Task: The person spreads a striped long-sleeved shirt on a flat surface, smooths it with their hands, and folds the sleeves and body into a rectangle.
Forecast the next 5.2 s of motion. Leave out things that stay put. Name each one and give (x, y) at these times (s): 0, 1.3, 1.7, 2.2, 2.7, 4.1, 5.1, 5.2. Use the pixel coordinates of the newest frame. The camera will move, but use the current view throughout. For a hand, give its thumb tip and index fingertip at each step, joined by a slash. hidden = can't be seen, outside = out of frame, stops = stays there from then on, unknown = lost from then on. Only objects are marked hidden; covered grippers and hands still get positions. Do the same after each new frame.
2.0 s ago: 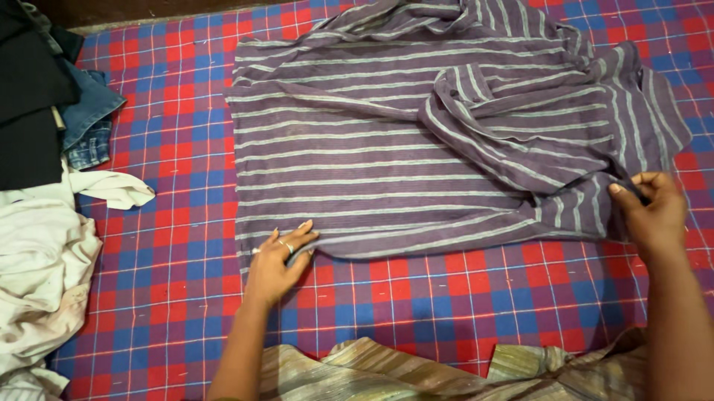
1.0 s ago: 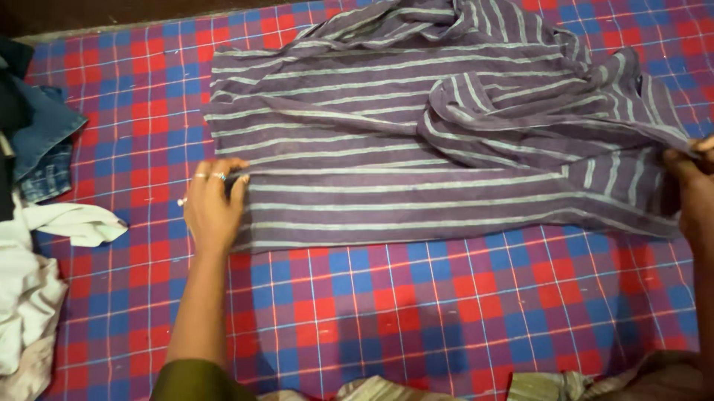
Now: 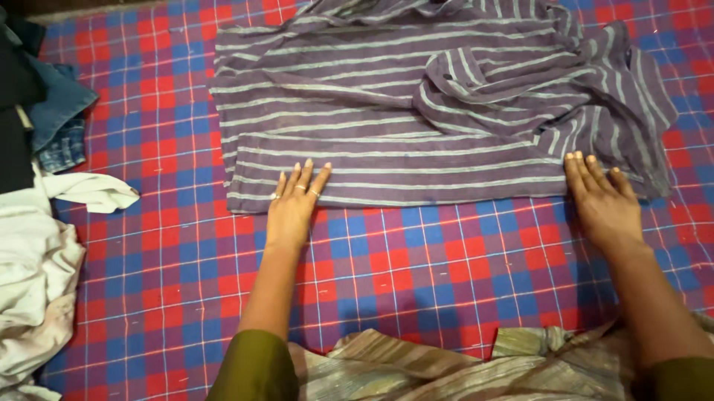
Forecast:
purple striped long-sleeved shirt: (437, 102) (438, 124) (445, 127) (443, 134) (446, 126) (434, 143) (441, 147) (438, 142)
left hand: (304, 199)/(330, 165) (330, 206)/(316, 176) (339, 204)/(316, 172) (311, 204)/(277, 173) (295, 207)/(232, 193) (297, 207)/(279, 173) (308, 154)/(300, 123) (301, 147)/(293, 120)
right hand: (587, 193)/(570, 158) (528, 191)/(554, 165) (529, 197)/(554, 170) (493, 223)/(519, 197) (494, 215)/(516, 185) (573, 194)/(601, 171) (458, 139)/(464, 112) (458, 138)/(464, 110)

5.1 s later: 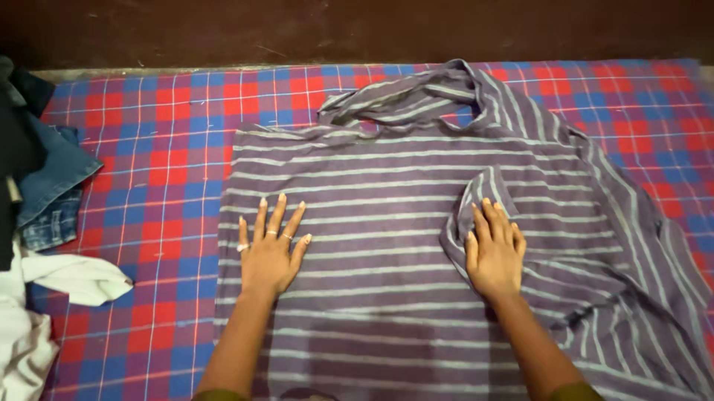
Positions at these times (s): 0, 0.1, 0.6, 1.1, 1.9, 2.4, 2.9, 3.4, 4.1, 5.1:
purple striped long-sleeved shirt: (452, 245) (448, 238) (450, 240) (445, 230) (441, 226) (452, 232) (441, 228) (443, 230) (443, 229) (441, 237)
left hand: (308, 238)/(302, 204) (301, 228)/(294, 197) (282, 170)/(249, 173) (236, 140)/(197, 116) (327, 196)/(314, 161) (257, 226)/(208, 218) (274, 249)/(233, 239) (241, 241)/(223, 246) (251, 272)/(230, 257) (267, 271)/(275, 269)
right hand: (469, 234)/(477, 205) (469, 232)/(477, 203) (466, 232)/(473, 203) (467, 231)/(474, 201) (466, 230)/(473, 201) (468, 227)/(475, 200) (365, 271)/(364, 241) (369, 271)/(368, 241) (369, 270)/(369, 241) (243, 355)/(273, 276)

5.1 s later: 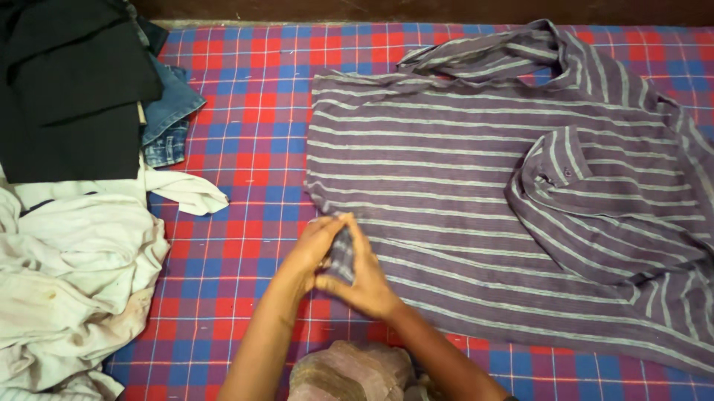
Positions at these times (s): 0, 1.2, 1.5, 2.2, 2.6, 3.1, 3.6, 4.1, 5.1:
purple striped long-sleeved shirt: (515, 195) (504, 189) (505, 187) (504, 188) (501, 185) (496, 199) (500, 189) (505, 197) (497, 202)
left hand: (338, 216)/(342, 218) (329, 183)/(313, 178) (299, 185)/(281, 199) (356, 234)/(351, 199) (364, 226)/(355, 193) (458, 212)/(476, 171) (480, 210)/(492, 206) (438, 200)/(454, 179) (361, 257)/(372, 246)
right hand: (318, 280)/(351, 213) (417, 233)/(396, 226) (398, 236)/(376, 231) (451, 237)/(467, 206) (476, 237)/(483, 213) (517, 214)/(540, 183) (531, 263)/(525, 242) (689, 270)/(691, 263) (657, 335)/(650, 318)

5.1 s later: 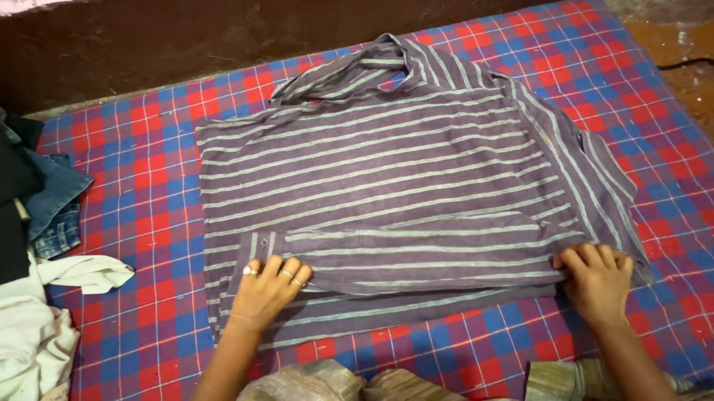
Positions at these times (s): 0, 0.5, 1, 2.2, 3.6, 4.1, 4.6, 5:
purple striped long-sleeved shirt: (407, 195) (413, 189) (416, 183) (415, 188) (411, 191) (411, 191) (407, 193) (417, 189)
left hand: (293, 281)/(301, 268) (299, 279)/(289, 262) (307, 270)/(298, 251) (303, 254)/(295, 235) (295, 212)/(270, 174) (349, 226)/(321, 199) (352, 242)/(330, 214) (352, 242)/(329, 214)
right hand: (568, 276)/(558, 263) (577, 263)/(561, 249) (510, 230)/(507, 215) (499, 208)/(503, 195) (422, 254)/(427, 219) (443, 254)/(453, 209) (583, 254)/(600, 249) (537, 232)/(542, 223)

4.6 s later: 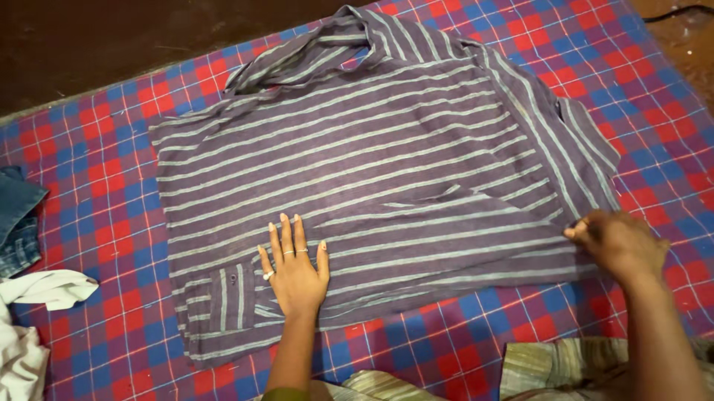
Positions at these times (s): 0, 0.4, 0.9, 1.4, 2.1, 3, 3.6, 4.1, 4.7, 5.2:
purple striped long-sleeved shirt: (382, 184) (386, 182) (383, 183) (386, 178) (397, 179) (397, 177) (398, 171) (379, 174) (380, 184) (378, 187)
left hand: (322, 244)/(295, 217) (322, 244)/(295, 217) (456, 194)/(430, 183) (462, 175)/(445, 170) (304, 272)/(282, 246) (244, 283)/(213, 287) (289, 267)/(271, 248) (368, 202)/(350, 180) (464, 161)/(450, 157) (458, 216)/(452, 191)
right hand: (564, 234)/(582, 226) (512, 217)/(517, 207) (507, 251)/(518, 238) (494, 286)/(476, 273) (476, 255)/(472, 232) (486, 202)/(495, 188) (461, 166)/(464, 158) (568, 207)/(574, 194) (576, 227)/(583, 226) (594, 253)/(601, 232)

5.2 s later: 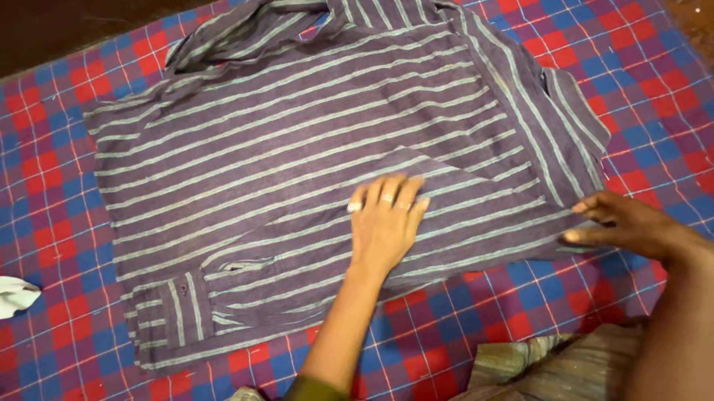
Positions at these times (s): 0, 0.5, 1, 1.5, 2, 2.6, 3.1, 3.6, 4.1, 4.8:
purple striped long-sleeved shirt: (348, 173) (357, 169) (357, 163) (363, 158) (353, 165) stops
left hand: (426, 204)/(419, 178) (409, 242)/(402, 200) (359, 281)/(379, 244) (361, 282)/(374, 267) (302, 252)/(286, 220) (309, 214)/(291, 184) (345, 147)/(330, 109) (287, 130)/(278, 91) (239, 136)/(232, 102) (184, 130)/(168, 94)
right hand: (571, 238)/(579, 215) (580, 213)/(594, 183) (520, 242)/(486, 227) (525, 231)/(492, 205) (467, 223)/(455, 194) (455, 192)/(456, 160) (526, 121)/(532, 91) (450, 88)/(453, 56) (433, 75)/(432, 51) (352, 80)/(333, 56)

